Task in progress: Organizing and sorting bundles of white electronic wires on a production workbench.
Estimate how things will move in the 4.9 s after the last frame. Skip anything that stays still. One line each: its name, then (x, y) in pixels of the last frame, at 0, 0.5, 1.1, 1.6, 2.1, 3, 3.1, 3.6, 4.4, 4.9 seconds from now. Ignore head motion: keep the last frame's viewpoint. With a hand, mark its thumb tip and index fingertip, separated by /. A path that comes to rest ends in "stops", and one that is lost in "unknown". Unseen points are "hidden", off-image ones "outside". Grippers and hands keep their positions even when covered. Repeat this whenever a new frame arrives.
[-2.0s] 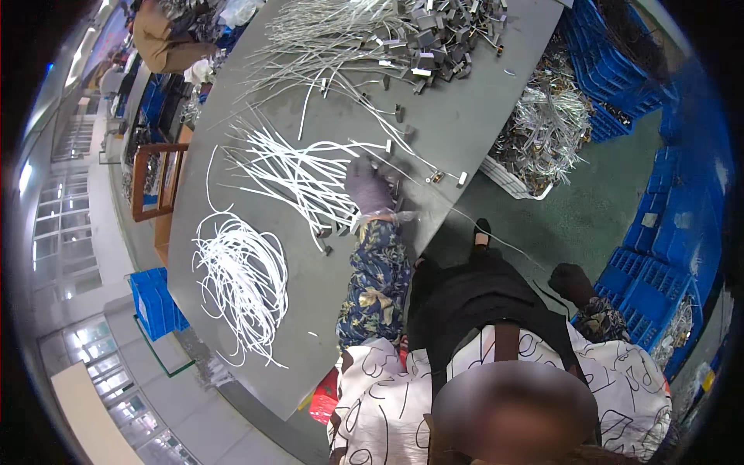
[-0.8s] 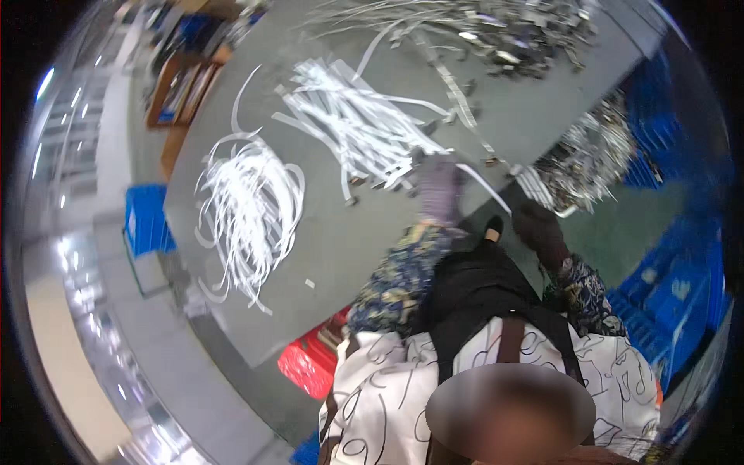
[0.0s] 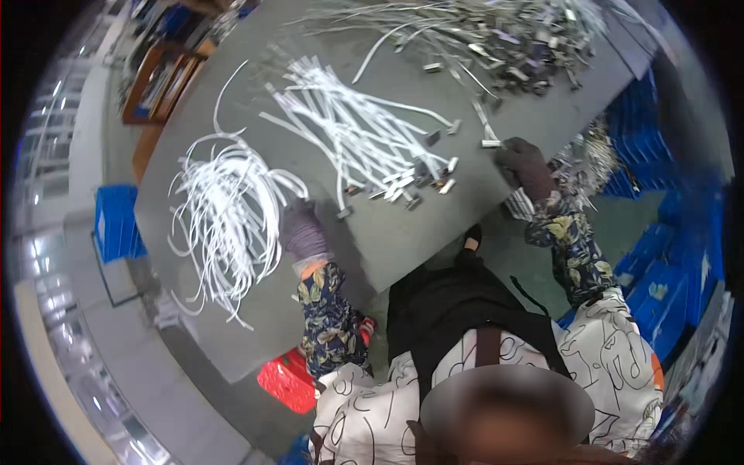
bundle of white-sleeved wires: (355, 134) (355, 134) (355, 134) (355, 134) (355, 134) (355, 134) (355, 134) (355, 134) (336, 122) (181, 132)
thin wire with metal end: (479, 113) (493, 183) (514, 221) (503, 204) (499, 227) (491, 202) (496, 184) (403, 109) hidden hidden
white sleeve tube: (285, 177) (428, 82) (423, 94) (367, 123) (434, 107) (437, 122) (475, 129) (377, 87) hidden hidden
left hand: (303, 205)/(300, 204) (473, 123)/(479, 123) (443, 119)/(447, 122) (393, 88)/(397, 93) (462, 154)/(468, 151) (474, 183)/(473, 179) (509, 216)/(509, 214) (461, 179)/(456, 167) (421, 183)/(419, 177) (276, 132)/(232, 99)
right hand: (500, 159)/(499, 156) (515, 253)/(517, 248) (559, 308)/(558, 314) (558, 306)/(559, 311) (552, 303)/(551, 305) (541, 309)/(543, 306) (542, 308)/(545, 304) (477, 212)/(474, 193) (396, 162)/(406, 149) (374, 199)/(340, 143)

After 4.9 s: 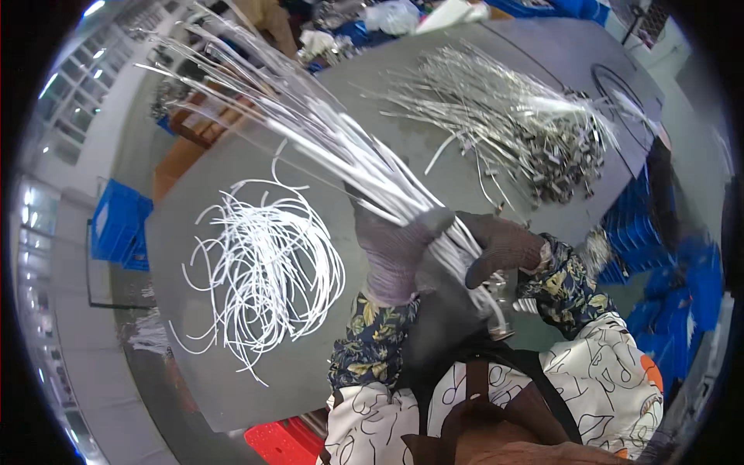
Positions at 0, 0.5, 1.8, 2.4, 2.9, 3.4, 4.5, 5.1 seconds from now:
bundle of white-sleeved wires: (378, 180) (494, 222) (499, 259) (513, 258) (462, 305) (403, 339) (467, 210) (472, 216)
left hand: (443, 214)/(371, 163) (539, 244)/(489, 171) (503, 219)/(496, 202) (474, 240)/(451, 220) (453, 329)/(442, 317) (383, 348)/(375, 331) (465, 222)/(448, 224) (455, 224)/(457, 176)
right hand: (470, 281)/(442, 231) (448, 286)/(438, 242) (509, 243)/(461, 164) (514, 214)/(478, 176) (461, 239)/(458, 237) (398, 271)/(394, 267) (531, 120)/(524, 113) (573, 199)/(576, 204)

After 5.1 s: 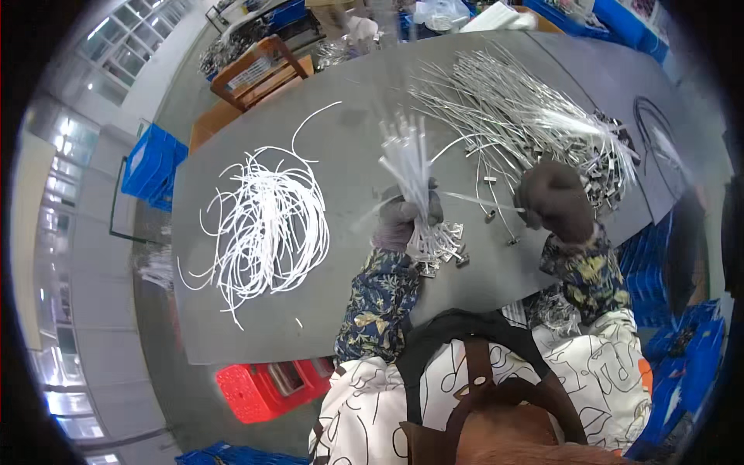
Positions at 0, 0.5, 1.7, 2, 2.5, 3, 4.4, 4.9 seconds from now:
bundle of white-sleeved wires: (413, 192) (456, 169) (457, 173) (450, 180) (446, 184) (435, 203) (452, 189) (449, 195)
white tie strip: (482, 202) hidden hidden hidden hidden (438, 214) hidden (445, 200)
left hand: (414, 206)/(431, 170) (452, 196)/(459, 202) (430, 215)/(429, 212) (431, 228)/(428, 218) (438, 238)/(436, 226) (408, 204)/(407, 199) (433, 209)/(430, 197) (429, 197)/(428, 189)
right hand: (522, 198)/(527, 204) (445, 255)/(432, 239) (453, 221)/(450, 207) (445, 239)/(442, 227) (445, 230)/(437, 221) (472, 238)/(469, 228) (455, 230)/(453, 219) (473, 221)/(472, 210)

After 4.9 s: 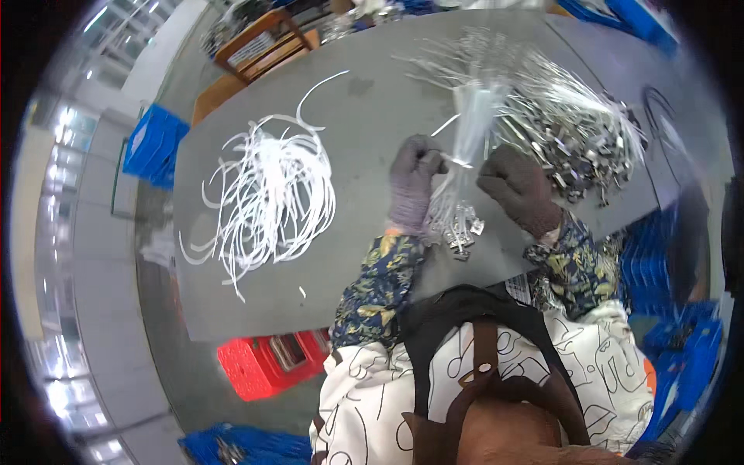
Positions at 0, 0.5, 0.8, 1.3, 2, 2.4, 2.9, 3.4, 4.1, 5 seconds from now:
bundle of white-sleeved wires: (463, 157) (290, 229) (151, 306) (171, 290) stops
pile of bare wires with metal ends: (552, 122) (552, 122) (552, 122) (552, 122) (552, 122) (552, 122) (529, 121) (520, 138) (540, 136) (540, 136)
bunch of white tie strips: (593, 102) (593, 102) (593, 102) (593, 102) (593, 102) (593, 102) (566, 116) (548, 111) (581, 123) (581, 123)
left hand: (440, 157)/(440, 149) (316, 238)/(316, 242) (155, 273)/(165, 276) (274, 265)/(264, 260) (351, 248)/(344, 244) (357, 255)/(355, 253) (374, 244)/(367, 251) (381, 232)/(376, 241) (372, 182)/(376, 185) (483, 194)/(486, 195)
right hand: (487, 187)/(487, 175) (425, 241)/(423, 213) (440, 264)/(444, 258) (427, 267)/(432, 266) (548, 140)/(551, 139) (592, 89)/(594, 84) (581, 105)/(588, 109) (568, 91)/(572, 92) (498, 201)/(498, 193) (528, 321)/(529, 313)

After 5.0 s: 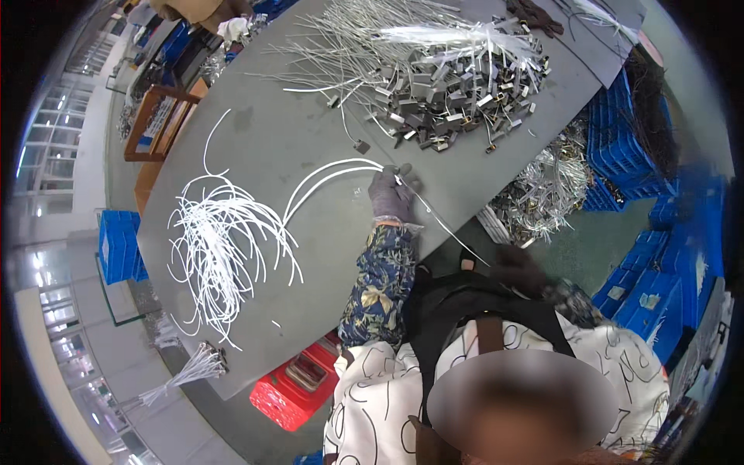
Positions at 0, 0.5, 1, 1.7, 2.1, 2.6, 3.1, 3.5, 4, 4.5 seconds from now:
thin wire with metal end: (439, 221) (468, 229) (420, 222) (324, 158) stops
white sleeve tube: (325, 167) (294, 156) (323, 175) (324, 158) stops
thin wire with metal end: hidden hidden hidden (340, 128) (435, 213) (446, 218) (448, 240) (440, 241) (423, 238) (285, 188)
white sleeve tube: (331, 176) (304, 164) (317, 186) (286, 184) (336, 154) (263, 157) (321, 153) (268, 184) (356, 190) (285, 188)
left hand: (393, 165)/(397, 164) (335, 155)/(339, 155) (372, 190)/(384, 189) (353, 195)/(356, 193) (398, 162)/(402, 164) (314, 128)/(321, 131) (359, 172)/(370, 173) (317, 159)/(320, 160) (404, 209)/(411, 205) (304, 227)/(295, 230)
right hand: (497, 272)/(496, 263) (544, 293)/(547, 292) (508, 266)/(509, 268) (375, 182)/(380, 169) (504, 280)/(505, 279) (535, 298)/(534, 300) (539, 304)/(538, 303) (543, 304)/(541, 302) (524, 281)/(520, 279) (382, 205)/(385, 174)

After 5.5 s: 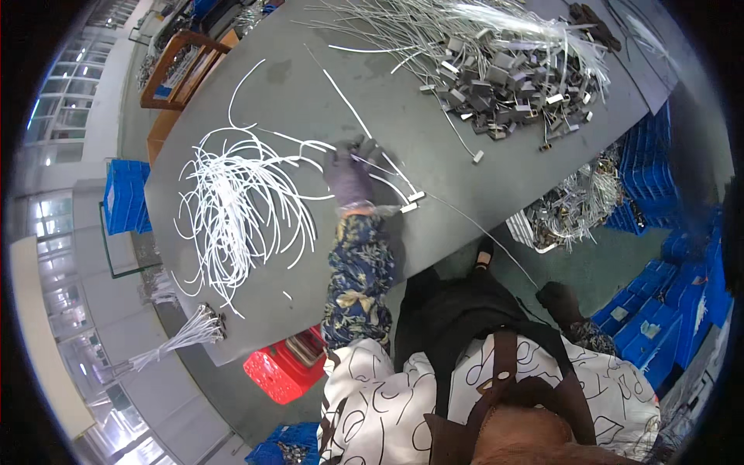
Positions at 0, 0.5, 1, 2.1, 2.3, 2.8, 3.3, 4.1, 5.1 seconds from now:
thin wire with metal end: (459, 212) (490, 230) (451, 215) (333, 173) (333, 173) (333, 173) (333, 173) (333, 173) hidden
white sleeve tube: (305, 145) (307, 155) (385, 188) (333, 173) (333, 173) (333, 173) (333, 173) (333, 173) hidden
thin wire with metal end: (450, 124) (450, 124) (450, 124) (475, 229) (475, 232) (477, 252) (463, 226) (380, 131) (380, 131)
white sleeve tube: hidden hidden (342, 194) (308, 150) (305, 146) (324, 158) (400, 171) (380, 131) (380, 131)
small bunch of white sleeve tubes: hidden hidden hidden hidden hidden hidden hidden (282, 160) (398, 173)
left hand: (346, 142)/(351, 144) (339, 144)/(342, 143) (451, 194)/(455, 195) (365, 145)/(370, 144) (346, 134)/(352, 137) (378, 171)/(385, 171) (436, 202)/(439, 199) (222, 137)/(244, 121) (473, 170)/(474, 167)
right hand: (537, 295)/(541, 298) (558, 304)/(560, 303) (544, 283)/(546, 280) (543, 312)/(543, 311) (548, 314)/(548, 315) (556, 325)/(557, 324) (538, 301)/(537, 294) (442, 135)/(453, 108) (534, 307)/(534, 307)

